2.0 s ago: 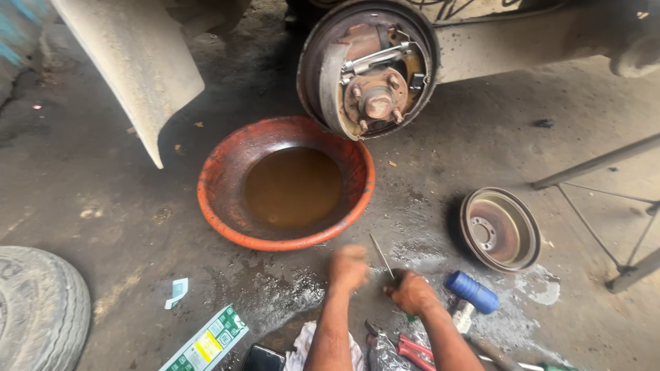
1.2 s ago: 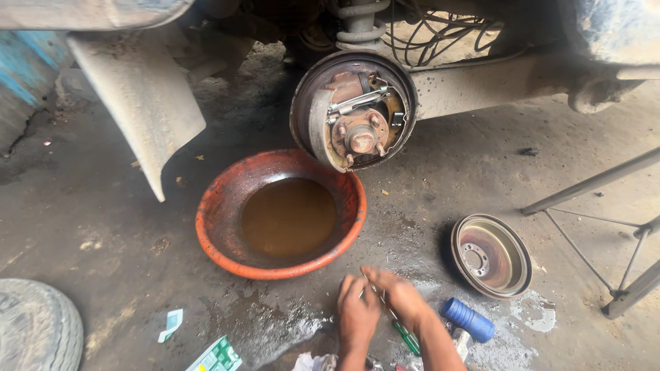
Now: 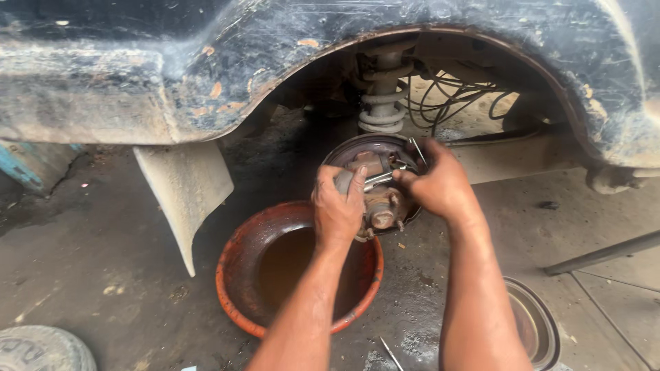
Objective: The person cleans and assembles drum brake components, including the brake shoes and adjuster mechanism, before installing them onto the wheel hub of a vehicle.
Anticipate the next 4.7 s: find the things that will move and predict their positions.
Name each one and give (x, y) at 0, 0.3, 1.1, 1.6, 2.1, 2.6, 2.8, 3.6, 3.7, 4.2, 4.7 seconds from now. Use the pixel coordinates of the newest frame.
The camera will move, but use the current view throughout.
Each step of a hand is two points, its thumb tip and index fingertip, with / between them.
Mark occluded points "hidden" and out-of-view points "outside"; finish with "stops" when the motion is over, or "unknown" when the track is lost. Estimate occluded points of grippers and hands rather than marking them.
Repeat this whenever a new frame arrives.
curved brake shoe: (343, 192) (344, 193) (341, 189) (335, 198) (328, 196) (329, 194) (329, 194) (323, 190) (324, 191) (324, 193) (329, 194)
small silver brake spring: (418, 151) (352, 162) (371, 144) (412, 238) (403, 226) (388, 226) (386, 227) (368, 232) (369, 232) hidden hidden
left hand: (367, 172)/(346, 172) (362, 170)/(346, 178) (359, 167)/(339, 171) (352, 222)/(328, 177) (356, 227)/(330, 195) (355, 229)/(330, 193) (354, 230)/(326, 194) (356, 229)/(336, 215) (349, 228)/(334, 216) (343, 228)/(345, 219) (352, 236)/(348, 219)
right hand: (389, 169)/(419, 133) (378, 177)/(385, 176) (383, 179)/(369, 164) (410, 252)/(403, 238) (404, 228)/(396, 226) (389, 225)/(388, 220) (391, 222)/(390, 219) (377, 228)/(373, 219) (374, 226)/(372, 218) (371, 228)/(372, 223) (368, 230)/(371, 222)

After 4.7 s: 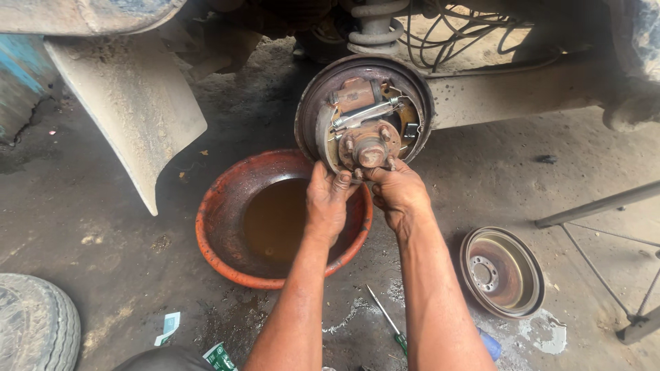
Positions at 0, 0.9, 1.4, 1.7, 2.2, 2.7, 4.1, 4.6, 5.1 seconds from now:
green-handled screwdriver: (390, 321) (390, 321) (390, 321) (390, 321) (390, 321) (390, 321) (390, 321) (390, 321) (450, 259)
curved brake shoe: (325, 138) (323, 137) (324, 140) (324, 138) (334, 125) (329, 121) (307, 77) (307, 105) (326, 130)
left hand: (348, 173)/(343, 158) (344, 170)/(341, 150) (345, 169)/(341, 152) (353, 171)/(342, 161) (331, 152)/(332, 128) (324, 100)/(348, 80) (306, 47)/(305, 35) (329, 89)/(317, 84) (342, 115)/(334, 109)
right hand: (366, 169)/(369, 160) (367, 169)/(369, 162) (368, 173)/(372, 166) (372, 171)/(373, 165) (365, 83)/(376, 80) (319, 134)/(357, 133) (297, 84)/(327, 70) (398, 273)/(417, 274) (451, 289)/(441, 268)

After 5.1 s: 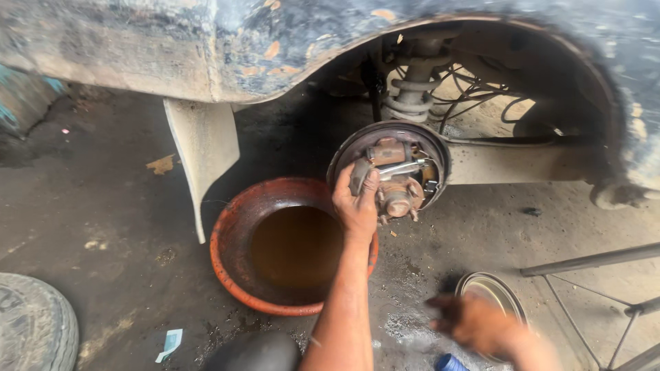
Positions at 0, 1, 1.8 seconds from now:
green-handled screwdriver: (454, 314) (414, 84) (373, 108)
right hand: (449, 341)/(439, 318) (508, 42)/(453, 87) (387, 101)/(388, 116)

